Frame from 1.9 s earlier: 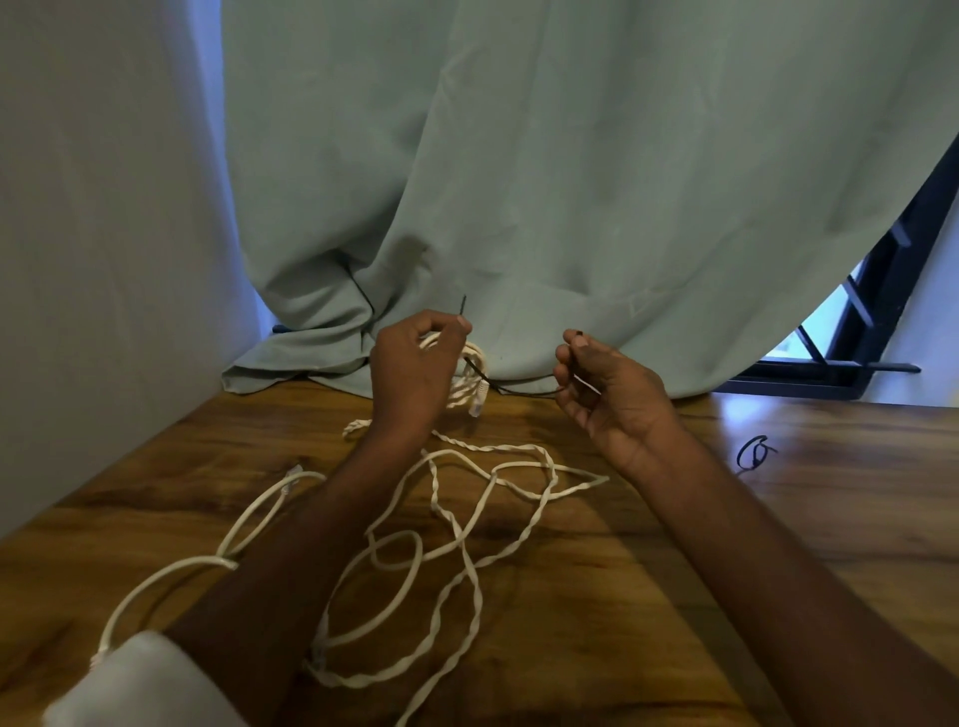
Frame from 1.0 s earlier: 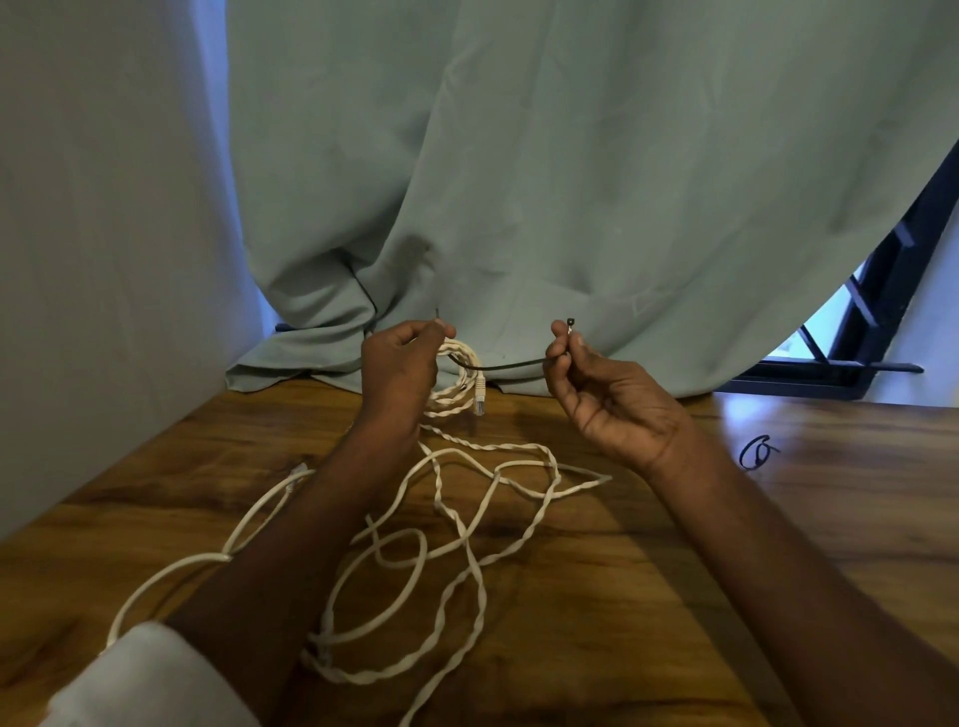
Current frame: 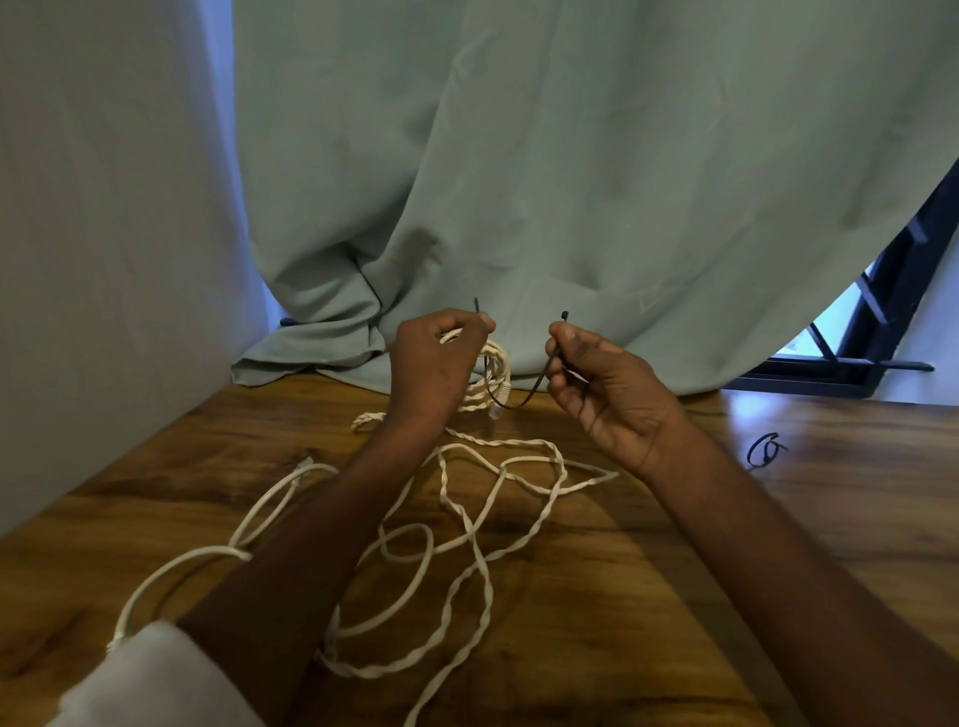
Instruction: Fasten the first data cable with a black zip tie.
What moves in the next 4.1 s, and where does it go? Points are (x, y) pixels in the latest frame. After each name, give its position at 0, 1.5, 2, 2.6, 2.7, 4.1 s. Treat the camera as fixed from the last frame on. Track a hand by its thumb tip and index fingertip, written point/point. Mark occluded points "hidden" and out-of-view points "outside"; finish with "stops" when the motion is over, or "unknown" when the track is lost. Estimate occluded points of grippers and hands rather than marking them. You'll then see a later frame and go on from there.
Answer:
coiled white twisted data cable: (485, 378) (507, 363) (527, 393) (502, 386) (494, 377) (510, 361)
black zip tie: (517, 406) (547, 399) (564, 395) (542, 337) (534, 368) (514, 349)
left hand: (479, 316)/(490, 320) (538, 349)/(539, 342) (537, 335)/(546, 343) (500, 324)/(514, 341) (481, 311)/(498, 329) (498, 323)/(509, 316)
right hand: (558, 338)/(547, 334) (554, 341)/(550, 330) (584, 317)/(565, 326) (638, 296)/(635, 300) (587, 336)/(581, 336) (528, 358)/(515, 349)

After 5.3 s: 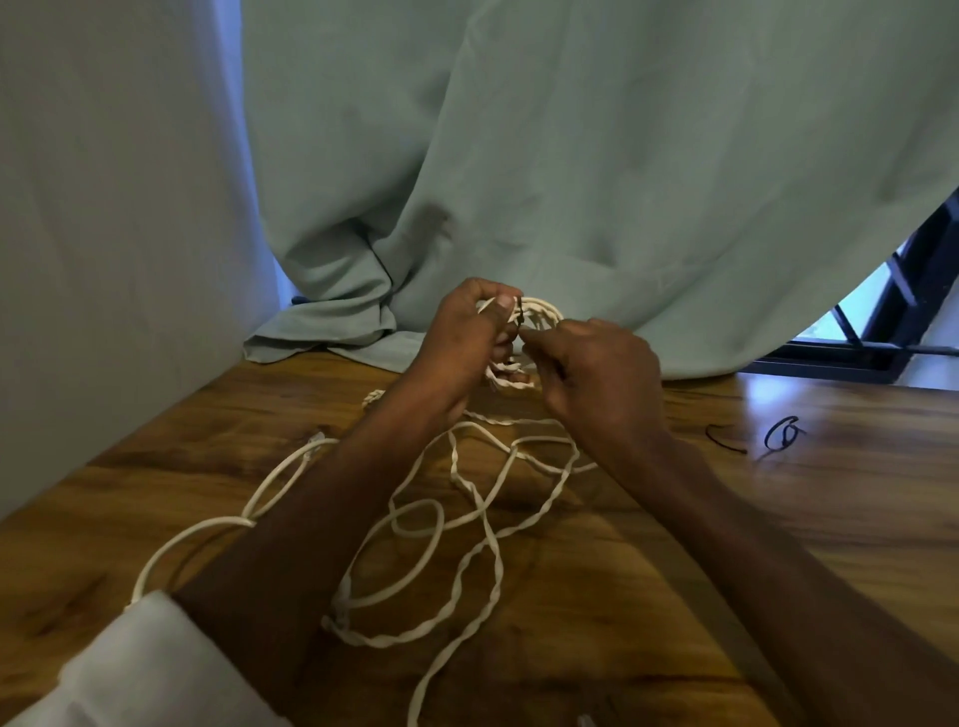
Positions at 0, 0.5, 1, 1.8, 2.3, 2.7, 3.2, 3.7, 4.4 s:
coiled white twisted data cable: (520, 348) (551, 343) (569, 359) (546, 358) (515, 382) (514, 392) (530, 372) (565, 379) (551, 385)
black zip tie: (518, 318) (548, 319) (571, 333) (530, 328) (518, 345) (519, 356) (542, 323) (614, 296) (578, 316)
left hand: (505, 297)/(521, 299) (534, 299)/(543, 301) (559, 329)/(570, 314) (515, 337)/(531, 304) (505, 327)/(511, 367) (507, 349)/(522, 366) (532, 314)/(548, 347) (574, 321)/(554, 324) (575, 289)/(570, 331)
right hand: (537, 355)/(524, 338) (576, 302)/(562, 299) (584, 337)/(570, 332) (566, 322)/(566, 313) (547, 362)/(538, 335) (542, 378)/(527, 331) (571, 326)/(559, 317) (607, 317)/(583, 333) (586, 291)/(564, 312)

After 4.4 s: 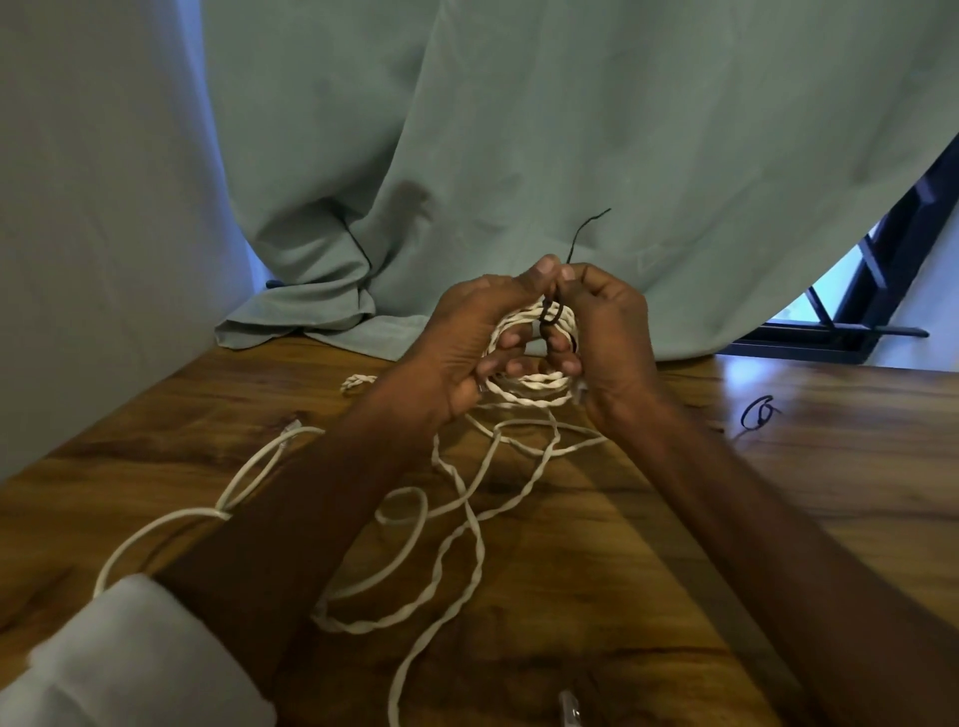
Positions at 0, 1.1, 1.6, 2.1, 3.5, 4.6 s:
coiled white twisted data cable: (530, 367) (559, 373) (511, 341) (489, 377) (541, 377) (501, 374)
black zip tie: (557, 297) (561, 316) (495, 304) (507, 321) (544, 331) (496, 329)
left hand: (554, 269)/(549, 311) (538, 331)/(566, 305) (492, 310)/(494, 297) (498, 335)/(508, 334) (533, 344)/(549, 313) (491, 316)/(502, 348)
right hand: (565, 272)/(544, 293) (547, 313)/(528, 317) (508, 330)/(523, 281) (513, 351)/(507, 311) (550, 328)/(540, 326) (515, 345)/(506, 317)

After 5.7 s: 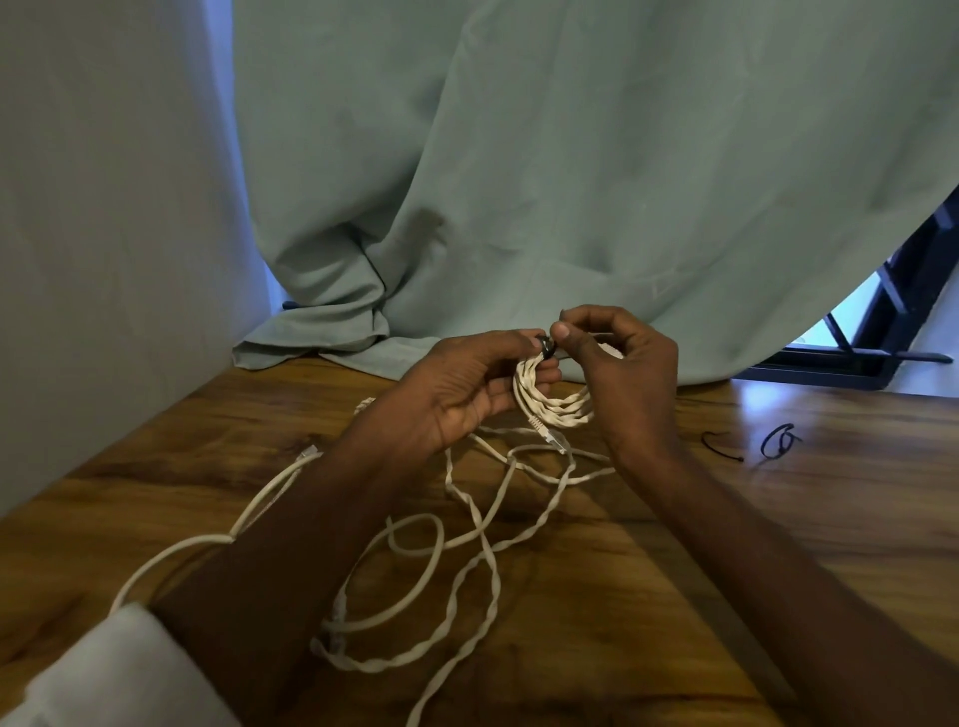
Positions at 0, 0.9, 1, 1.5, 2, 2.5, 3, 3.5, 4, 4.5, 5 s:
coiled white twisted data cable: (551, 396) (521, 371) (533, 371) (551, 388) (540, 382) (541, 388) (544, 387) (541, 383) stops
black zip tie: (547, 346) (503, 337) (516, 333) (549, 343) (540, 342) (542, 345) (547, 343) (545, 342) (550, 340) (546, 339) (552, 343)
left hand: (537, 353)/(543, 348) (504, 345)/(507, 342) (514, 345)/(516, 339) (543, 357)/(545, 348) (539, 354)/(534, 344) (539, 358)/(535, 347) (543, 355)/(538, 345) (540, 352)/(537, 341) (545, 353)/(541, 340) (539, 356)/(538, 345) (545, 359)/(549, 347)
right hand: (565, 330)/(570, 317) (536, 352)/(546, 342) (551, 341)/(556, 327) (569, 327)/(580, 321) (567, 344)/(565, 333) (564, 344)/(564, 339) (566, 338)/(560, 327) (565, 341)/(555, 328) (579, 344)/(565, 331) (567, 336)/(570, 317) (572, 338)/(568, 336)

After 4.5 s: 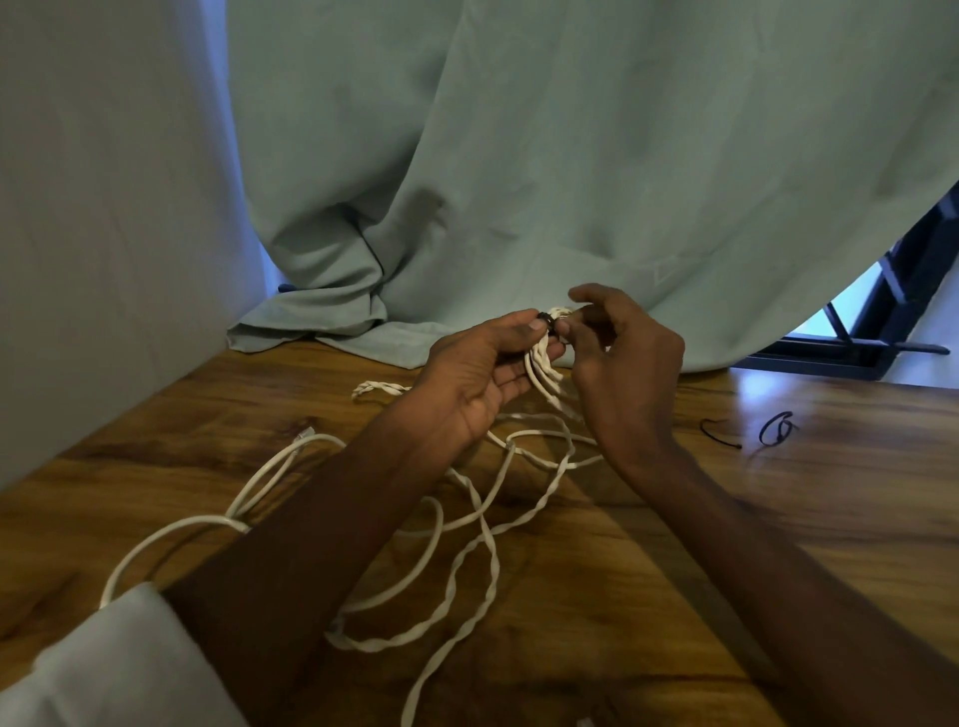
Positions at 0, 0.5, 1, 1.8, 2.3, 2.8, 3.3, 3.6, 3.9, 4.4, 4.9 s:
coiled white twisted data cable: (545, 369) (548, 364) (539, 370) (535, 372) (533, 369) (545, 375) (544, 375) (543, 376) (547, 381) (546, 381) (559, 387)
black zip tie: (547, 322) (553, 327) (540, 329) (536, 332) (534, 332) (544, 333) (534, 335) (541, 337) (544, 339) (534, 337) (543, 339)
left hand: (540, 340)/(539, 329) (546, 343)/(550, 331) (534, 346)/(539, 333) (526, 350)/(531, 336) (523, 352)/(531, 337) (532, 353)/(540, 339) (523, 358)/(533, 344) (528, 355)/(534, 342) (532, 360)/(541, 343) (518, 352)/(529, 335) (526, 349)/(539, 336)
right hand: (569, 320)/(572, 300) (573, 322)/(569, 320) (560, 334)/(557, 321) (559, 336)/(552, 322) (550, 334)/(546, 318) (568, 339)/(557, 321) (563, 336)/(554, 327) (560, 339)/(553, 324) (563, 348)/(548, 327) (550, 343)/(553, 318) (558, 339)/(561, 328)

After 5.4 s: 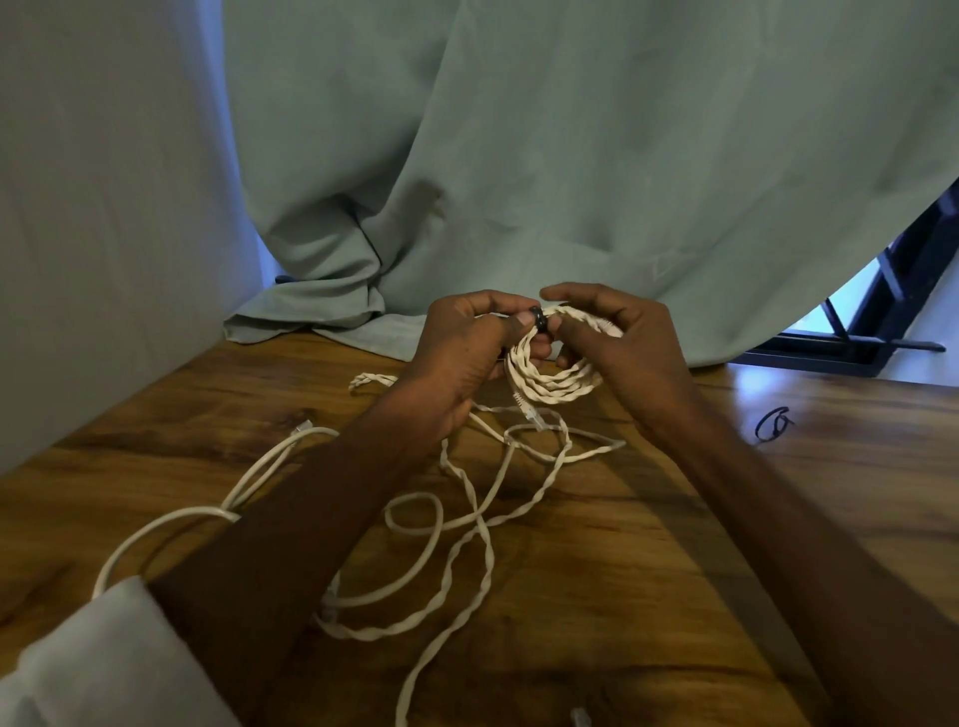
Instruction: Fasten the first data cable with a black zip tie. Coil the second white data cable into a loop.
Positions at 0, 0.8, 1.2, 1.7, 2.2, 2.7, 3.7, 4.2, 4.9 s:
coiled white twisted data cable: (553, 370) (560, 372) (558, 356) (550, 357) (631, 402) (784, 568) (828, 548) stops
black zip tie: (541, 321) (549, 319) (555, 307) (555, 305) (626, 356) (669, 403) (767, 507) (767, 507) hidden
smooth white data cable: (439, 514) (439, 514) (439, 514) (439, 514) (439, 514) (439, 514) (443, 501) (476, 366) (485, 312)
left hand: (522, 324)/(532, 313) (532, 322)/(540, 310) (523, 324)/(529, 316) (518, 321)/(534, 316) (580, 351)/(573, 345) (662, 527)/(665, 490) (493, 379)/(464, 383) (489, 315)/(481, 347) (476, 345)/(474, 341)
right hand: (556, 323)/(551, 301) (565, 320)/(562, 307) (577, 306)/(564, 295) (582, 313)/(551, 303) (652, 358)/(625, 362) (771, 475)/(783, 480) (504, 435)/(498, 419) (556, 350)/(563, 338) (654, 265)/(636, 259)

